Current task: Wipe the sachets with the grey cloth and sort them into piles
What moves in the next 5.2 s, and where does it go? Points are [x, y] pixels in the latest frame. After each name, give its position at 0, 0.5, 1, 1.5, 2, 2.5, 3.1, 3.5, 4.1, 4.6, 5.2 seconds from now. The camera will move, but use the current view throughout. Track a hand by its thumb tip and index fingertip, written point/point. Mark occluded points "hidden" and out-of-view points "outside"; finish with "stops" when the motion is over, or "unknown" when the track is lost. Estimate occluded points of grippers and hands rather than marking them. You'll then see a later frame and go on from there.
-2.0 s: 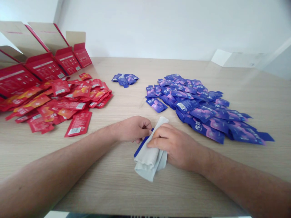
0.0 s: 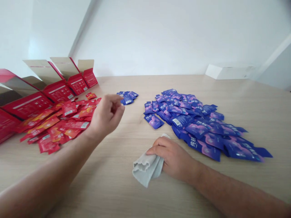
grey cloth: [149, 163] [149, 165] [149, 165] [152, 167] [151, 167] [153, 157] [152, 167] [150, 159] [143, 174] [144, 176] [147, 170]
purple sachet: [154, 121] [154, 121] [154, 121] [157, 122] [158, 122] [142, 151] [143, 148] [141, 158] stops
right hand: [156, 159]/[147, 155] [155, 160]/[145, 156] [155, 160]/[147, 157] [157, 160]/[148, 158] [157, 160]/[149, 158] [160, 155]/[153, 150] [156, 163]/[149, 161] [156, 155]/[150, 151] [148, 168]/[143, 166] [148, 168]/[143, 167] [151, 166]/[146, 164]

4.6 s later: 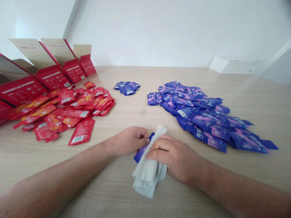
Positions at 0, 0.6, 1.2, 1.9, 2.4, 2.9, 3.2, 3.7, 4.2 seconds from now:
grey cloth: [150, 165] [153, 159] [153, 157] [152, 159] [152, 163] [151, 165] [151, 167] [153, 153] [152, 157]
right hand: [155, 158]/[149, 156] [157, 156]/[152, 154] [157, 156]/[152, 154] [157, 157]/[152, 155] [156, 160]/[151, 158] [156, 159]/[151, 157] [155, 161]/[150, 159] [157, 152]/[151, 149] [157, 154]/[149, 151]

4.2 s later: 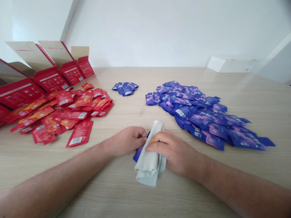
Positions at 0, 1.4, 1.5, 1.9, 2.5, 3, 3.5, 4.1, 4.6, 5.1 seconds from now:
grey cloth: [150, 157] [149, 158] [151, 151] [150, 152] [150, 155] [148, 161] [149, 157] [150, 164] [152, 157] [150, 164]
right hand: [155, 154]/[147, 151] [155, 155]/[146, 151] [156, 152]/[147, 148] [155, 154]/[145, 148] [155, 154]/[145, 151] [154, 159]/[144, 155] [155, 157]/[145, 153] [156, 159]/[148, 156] stops

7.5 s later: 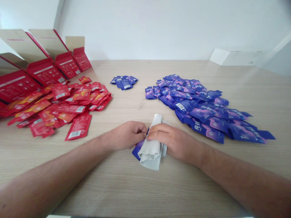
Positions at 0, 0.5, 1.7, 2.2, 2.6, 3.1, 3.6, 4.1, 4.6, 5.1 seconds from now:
grey cloth: [152, 145] [152, 143] [143, 156] [144, 161] [150, 146] [152, 138] [145, 153] [140, 161] [152, 146] [152, 144]
purple sachet: [142, 146] [144, 140] [143, 139] [144, 138] [143, 141] [145, 147] [143, 138] [145, 137] [144, 139] [143, 142]
right hand: [159, 140]/[147, 139] [157, 141]/[149, 139] [147, 149]/[141, 146] [147, 155]/[141, 153] [155, 140]/[147, 138] [156, 136]/[148, 134] [149, 150]/[142, 148] [145, 154]/[138, 151] [154, 145]/[149, 142] [156, 140]/[149, 138]

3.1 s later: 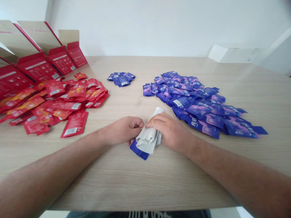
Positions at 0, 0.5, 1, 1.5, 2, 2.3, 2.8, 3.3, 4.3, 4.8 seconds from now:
grey cloth: [149, 134] [142, 149] [137, 156] [149, 142] [149, 140] [141, 161] [159, 123] [163, 119] [159, 125] [142, 152]
purple sachet: [142, 143] [141, 134] [142, 133] [142, 135] [140, 138] [142, 134] [131, 117] [143, 125] [139, 141] [138, 139]
left hand: [146, 132]/[143, 134] [145, 130]/[142, 133] [145, 129]/[142, 132] [145, 129]/[142, 132] [145, 130]/[143, 133] [144, 129]/[142, 131] [129, 113]/[128, 116] [142, 135]/[143, 134] [143, 130]/[139, 133] [144, 130]/[141, 135]
right hand: [153, 132]/[145, 130] [146, 146]/[139, 143] [142, 149]/[135, 146] [151, 141]/[146, 138] [153, 136]/[146, 134] [145, 153]/[140, 151] [166, 120]/[159, 114] [169, 115]/[162, 109] [164, 122]/[158, 115] [147, 145]/[141, 144]

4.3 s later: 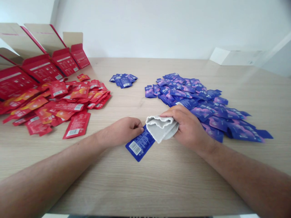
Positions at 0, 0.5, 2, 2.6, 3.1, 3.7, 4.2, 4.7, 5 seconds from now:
grey cloth: [161, 128] [144, 155] [148, 151] [150, 143] [146, 154] [147, 147] [144, 158] [144, 154] [143, 161]
right hand: [166, 124]/[161, 118] [149, 148]/[143, 146] [153, 146]/[146, 145] [154, 143]/[147, 141] [154, 147]/[146, 145] [152, 148]/[146, 146] [151, 151]/[145, 150] [150, 151]/[144, 149] [149, 154]/[144, 153]

